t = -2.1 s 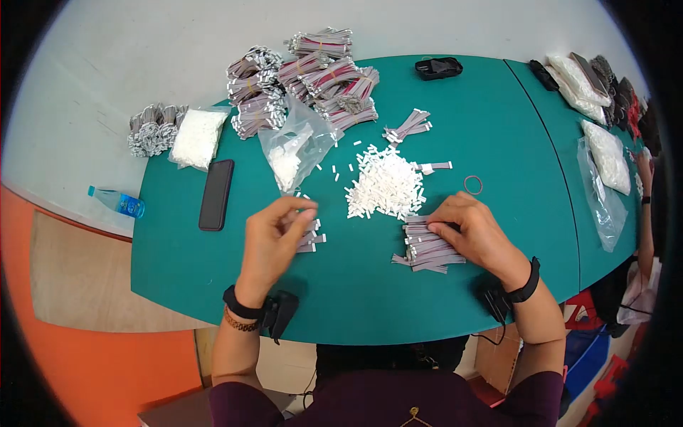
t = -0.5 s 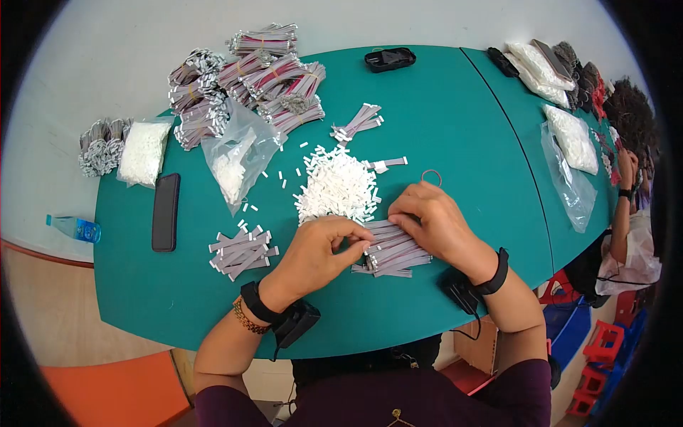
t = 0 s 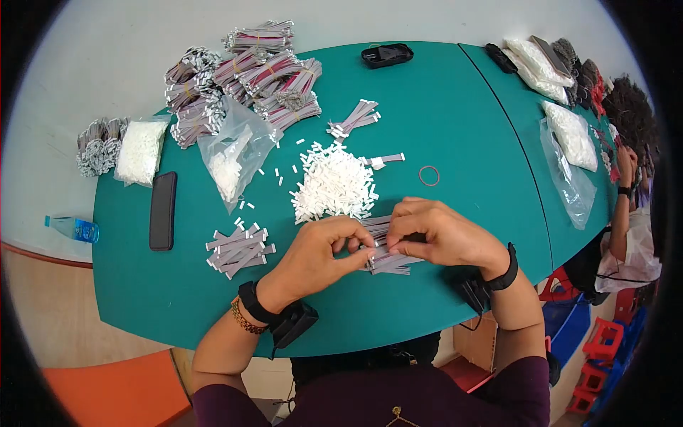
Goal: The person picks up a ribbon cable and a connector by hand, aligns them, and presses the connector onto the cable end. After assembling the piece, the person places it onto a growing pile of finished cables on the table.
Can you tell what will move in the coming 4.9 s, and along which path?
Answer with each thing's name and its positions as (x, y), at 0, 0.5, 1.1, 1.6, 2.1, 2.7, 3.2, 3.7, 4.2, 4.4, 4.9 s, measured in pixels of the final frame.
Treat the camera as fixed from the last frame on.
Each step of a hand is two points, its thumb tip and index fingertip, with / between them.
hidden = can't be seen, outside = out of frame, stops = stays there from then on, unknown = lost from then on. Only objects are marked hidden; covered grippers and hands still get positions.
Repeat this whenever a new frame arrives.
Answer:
grey ribbon cable: hidden (393, 252) (393, 231) (389, 243) (392, 246) (385, 243) (387, 246) (385, 246) (385, 247) (385, 247) (384, 236)
left hand: (369, 256)/(367, 247) (371, 256)/(371, 246) (364, 241)/(360, 238) (367, 239)/(366, 231) (365, 233)/(368, 225) (363, 233)/(365, 227) (363, 231)/(370, 222) (365, 234)/(370, 225) (366, 237)/(369, 231) (363, 234)/(365, 231) (361, 228)/(370, 226)
right hand: (397, 254)/(398, 244) (398, 245)/(400, 240) (388, 245)/(385, 229) (382, 238)/(381, 244) (384, 233)/(379, 247) (378, 235)/(373, 236) (381, 231)/(376, 237) (376, 236)/(373, 245) (374, 244)/(369, 249) (372, 242)/(366, 248) (376, 235)/(371, 245)

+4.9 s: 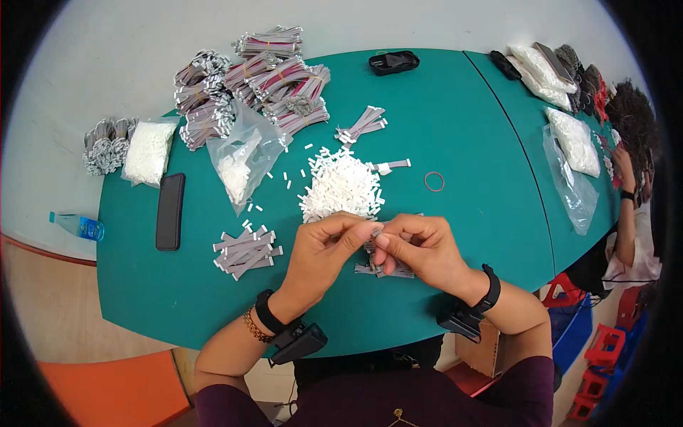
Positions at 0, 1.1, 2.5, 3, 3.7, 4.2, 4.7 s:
small white plastic connector: hidden (346, 220) (366, 231) (369, 236) (371, 239) stops
left hand: (369, 231)/(378, 229) (344, 223)/(348, 214) (361, 226)/(369, 227) (364, 233)/(373, 228) (367, 235)/(374, 230) stops

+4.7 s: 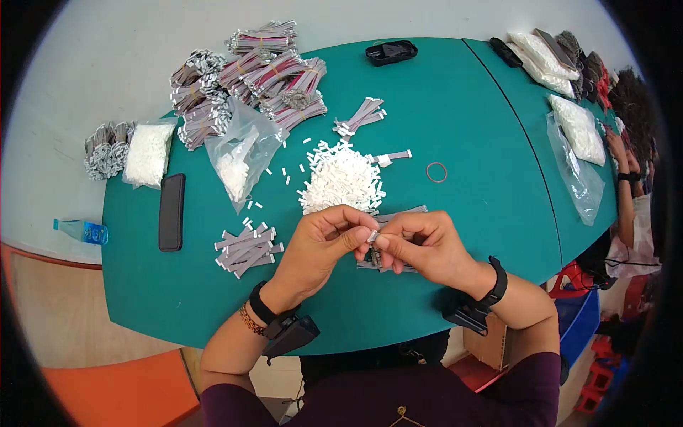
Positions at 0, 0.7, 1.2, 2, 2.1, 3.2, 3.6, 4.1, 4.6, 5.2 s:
grey ribbon cable: (399, 238) (401, 238) (402, 237) (404, 236) (403, 236) (391, 228) (395, 228) (403, 214) (391, 250) (391, 245)
small white plastic connector: (371, 236) (375, 239) (375, 237) (377, 237) (375, 237) (363, 223) (365, 227) (385, 247) (402, 277) hidden
left hand: (367, 229)/(374, 228) (372, 237)/(377, 227) (371, 241)/(376, 226) (370, 242)/(377, 227) (369, 241)/(376, 227) (360, 232)/(364, 213) (364, 233)/(363, 219) (385, 255)/(381, 239) (372, 233)/(376, 227) (373, 233)/(374, 229)
right hand: (383, 240)/(380, 252) (383, 241)/(390, 256) (385, 240)/(388, 255) (384, 240)/(387, 254) (384, 241)/(385, 255) (386, 234)/(387, 244) (390, 231)/(391, 235) (412, 197)/(404, 200) (381, 240)/(376, 251) (385, 235)/(378, 245)

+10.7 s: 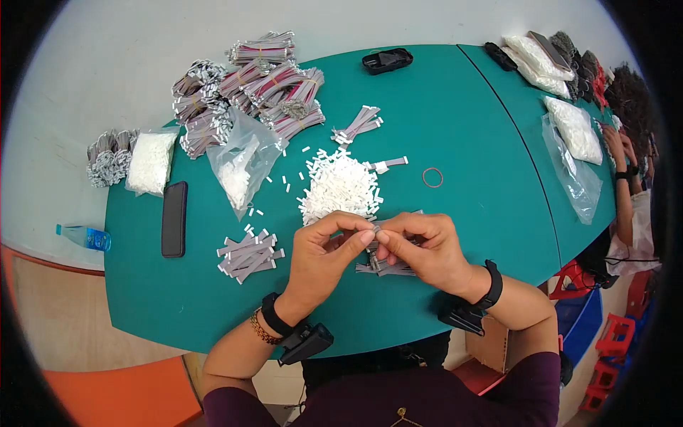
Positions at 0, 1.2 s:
left hand: (370, 238)/(369, 230) (344, 224)/(346, 216)

